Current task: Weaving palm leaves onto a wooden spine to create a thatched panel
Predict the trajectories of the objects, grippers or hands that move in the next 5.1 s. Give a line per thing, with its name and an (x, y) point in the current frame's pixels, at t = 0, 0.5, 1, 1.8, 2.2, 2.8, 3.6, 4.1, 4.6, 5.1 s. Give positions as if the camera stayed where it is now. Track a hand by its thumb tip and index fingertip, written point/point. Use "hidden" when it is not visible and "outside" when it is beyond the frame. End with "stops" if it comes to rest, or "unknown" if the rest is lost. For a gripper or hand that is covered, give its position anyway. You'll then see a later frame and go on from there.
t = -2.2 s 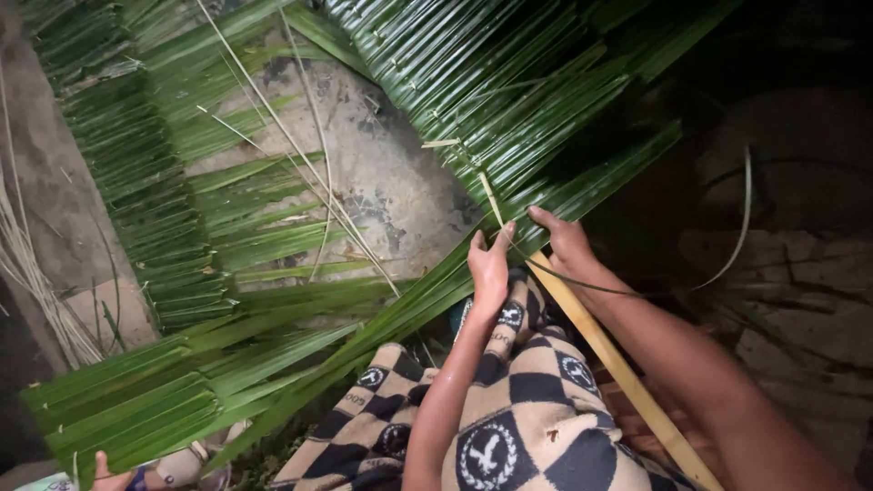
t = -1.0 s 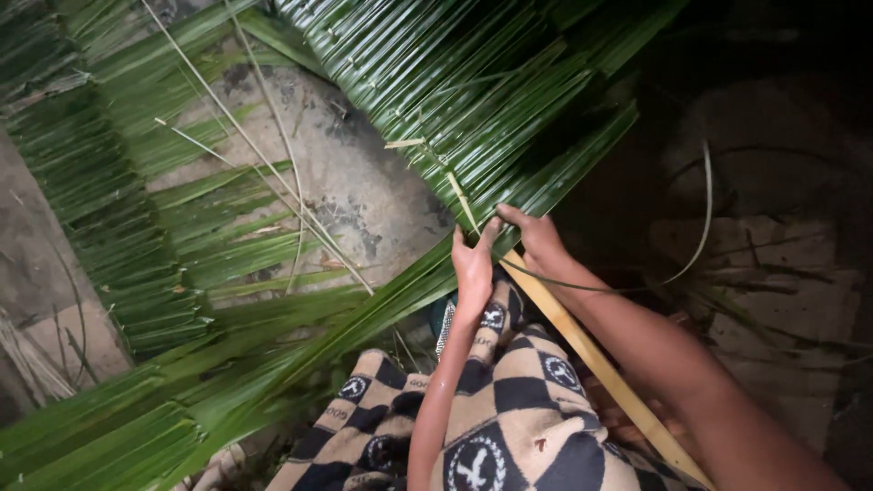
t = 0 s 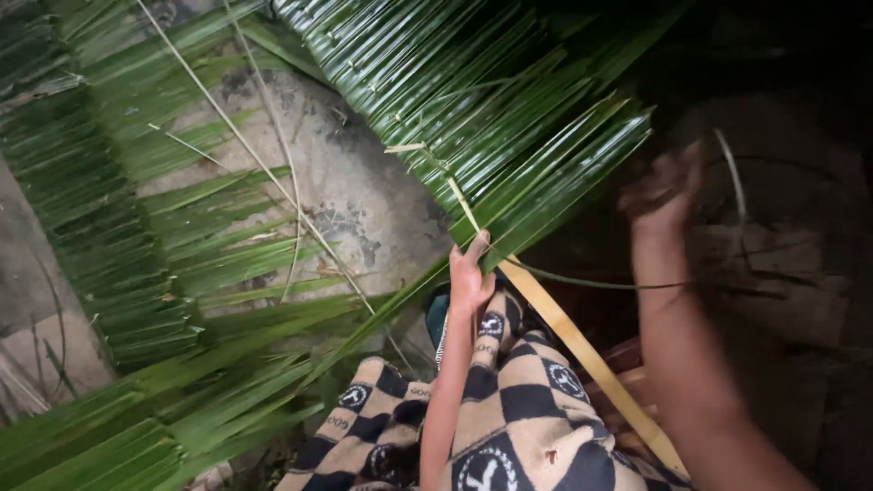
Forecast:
long green palm leaves: (546, 195) (579, 177) (565, 177) (561, 182) (572, 190) (582, 195) (566, 195) (565, 188) (562, 170) (576, 222)
thin binding strip: (648, 286) (646, 374) (591, 307) stops
left hand: (482, 237)/(478, 232) (487, 236)/(479, 232) (492, 232)/(481, 226) (451, 223)/(453, 221) (470, 244)/(477, 247) (480, 239)/(478, 242) (482, 256)/(482, 255) (464, 225)/(480, 228) (465, 205)/(478, 207) (482, 263)/(496, 262)
right hand: (697, 165)/(685, 144) (688, 212)/(667, 174) (512, 193)/(523, 206) (512, 228)/(532, 222) (546, 218)/(555, 231) (559, 228)/(561, 237) (519, 220)/(536, 220) (517, 206)/(531, 209) (515, 183)/(535, 179) (535, 239)/(546, 241)

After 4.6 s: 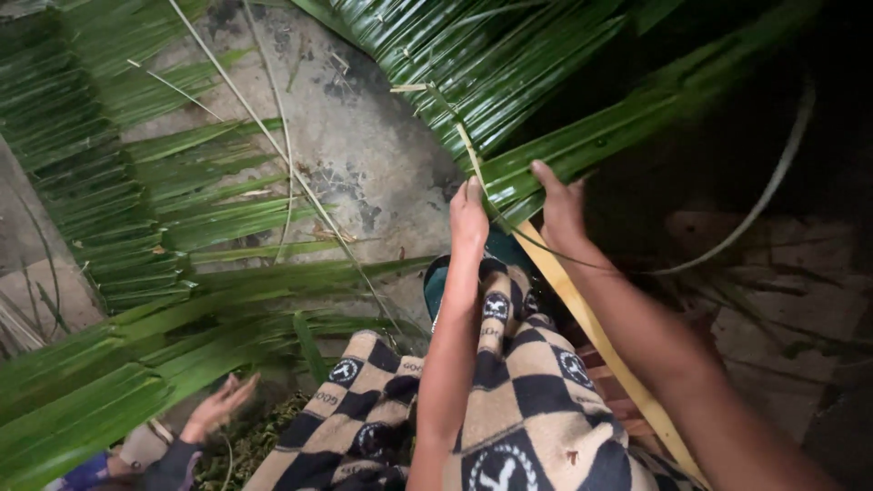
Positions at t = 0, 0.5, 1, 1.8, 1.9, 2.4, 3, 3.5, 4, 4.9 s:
long green palm leaves: (587, 146) (596, 204) (605, 219) (595, 186) (598, 183) (598, 198) (607, 193) (610, 195) (613, 191) (628, 232)
thin binding strip: (652, 273) (652, 273) (652, 273) (652, 273) (652, 273) (652, 273) (652, 273) (704, 331) (695, 357) (695, 357)
left hand: (476, 181)/(489, 183) (491, 244)/(505, 244) (488, 242)/(500, 247) (505, 259)/(510, 268) (507, 254)/(507, 252) (485, 219)/(500, 219) (486, 219)/(499, 218) (488, 240)/(517, 212) (485, 215)/(497, 210) (497, 250)/(507, 255)
right hand: (533, 159)/(554, 154) (550, 221)/(560, 222) (559, 230)/(560, 237) (542, 204)/(546, 210) (542, 199)/(547, 206) (542, 209)/(552, 209) (546, 211)/(552, 209) (547, 211)/(553, 215) (551, 205)/(560, 206) (574, 243)/(573, 248)

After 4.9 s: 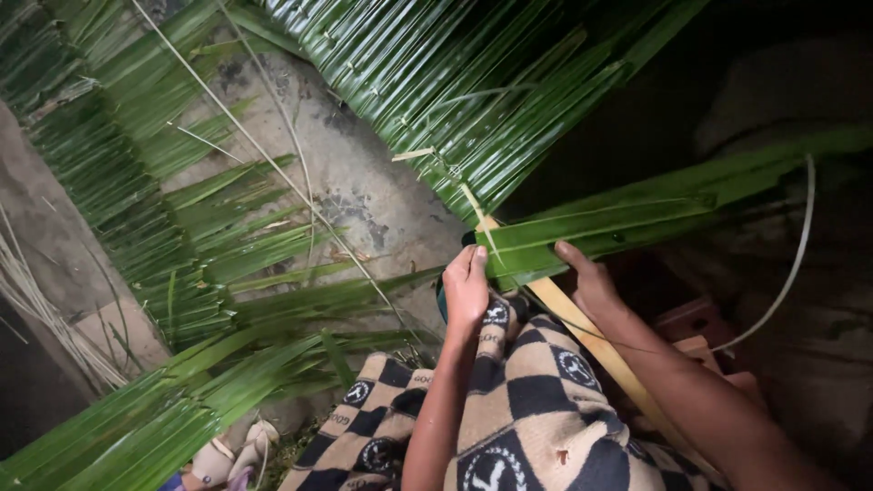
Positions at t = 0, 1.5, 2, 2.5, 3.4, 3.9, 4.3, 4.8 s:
long green palm leaves: (607, 222) (575, 171) (567, 159) (565, 173) (563, 155) (573, 171) (572, 171) (567, 157)
thatched palm panel on wooden spine: (457, 89) (442, 88) (438, 72) stops
left hand: (478, 251)/(490, 255) (486, 261)/(504, 260) (471, 241)/(485, 244) (445, 227)/(460, 231) (473, 233)/(456, 214) (469, 202)/(456, 210) (471, 199)/(455, 209) (473, 193)/(460, 197)
right hand: (554, 238)/(560, 242) (523, 201)/(532, 201) (508, 195)/(522, 199) (489, 216)/(512, 196) (500, 200)/(514, 202) (519, 221)/(517, 223) (503, 218)/(513, 232) (488, 196)/(508, 192)

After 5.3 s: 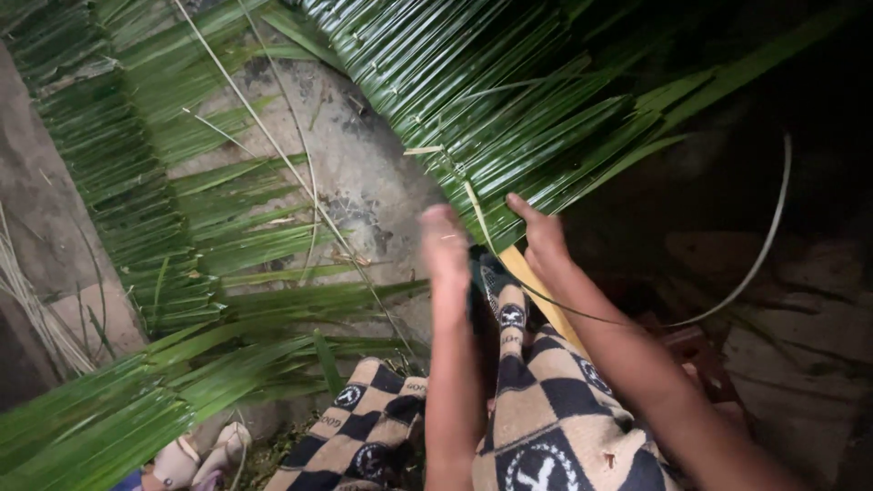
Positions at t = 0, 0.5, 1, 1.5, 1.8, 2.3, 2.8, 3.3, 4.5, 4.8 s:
left hand: (428, 215)/(435, 211) (479, 196)/(470, 191) (486, 195)/(471, 189) (488, 194)/(479, 196) (487, 195)/(479, 197) (476, 201)/(473, 199) (453, 202)/(440, 202) (490, 215)/(482, 206) (453, 210)/(462, 210) (482, 198)/(479, 199)

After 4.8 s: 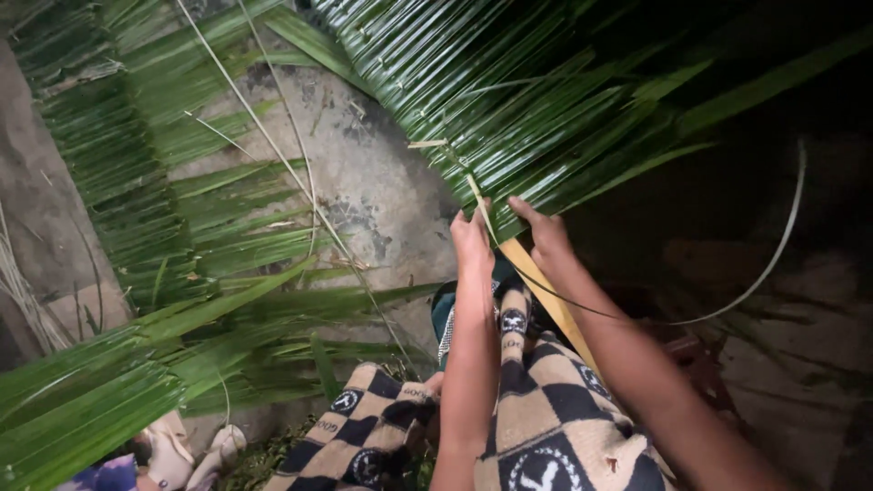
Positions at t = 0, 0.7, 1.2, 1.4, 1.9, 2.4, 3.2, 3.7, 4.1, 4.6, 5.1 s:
thin binding strip: (657, 322) (657, 322) (657, 322) (657, 322) (636, 313) (627, 284) (587, 307) (576, 296) (576, 297) (577, 282) (578, 286)
left hand: (483, 202)/(480, 203) (480, 193)/(472, 193) (472, 194)/(467, 193) (423, 182)/(414, 173) (438, 117)/(434, 118) (399, 160)/(401, 171) (463, 195)/(464, 193) (460, 191)/(462, 189) (457, 188)/(462, 184) (463, 189)/(467, 187) (468, 192)/(470, 192)
right hand: (501, 201)/(518, 202) (500, 206)/(515, 199) (509, 205)/(518, 199) (511, 203)/(519, 199) stops

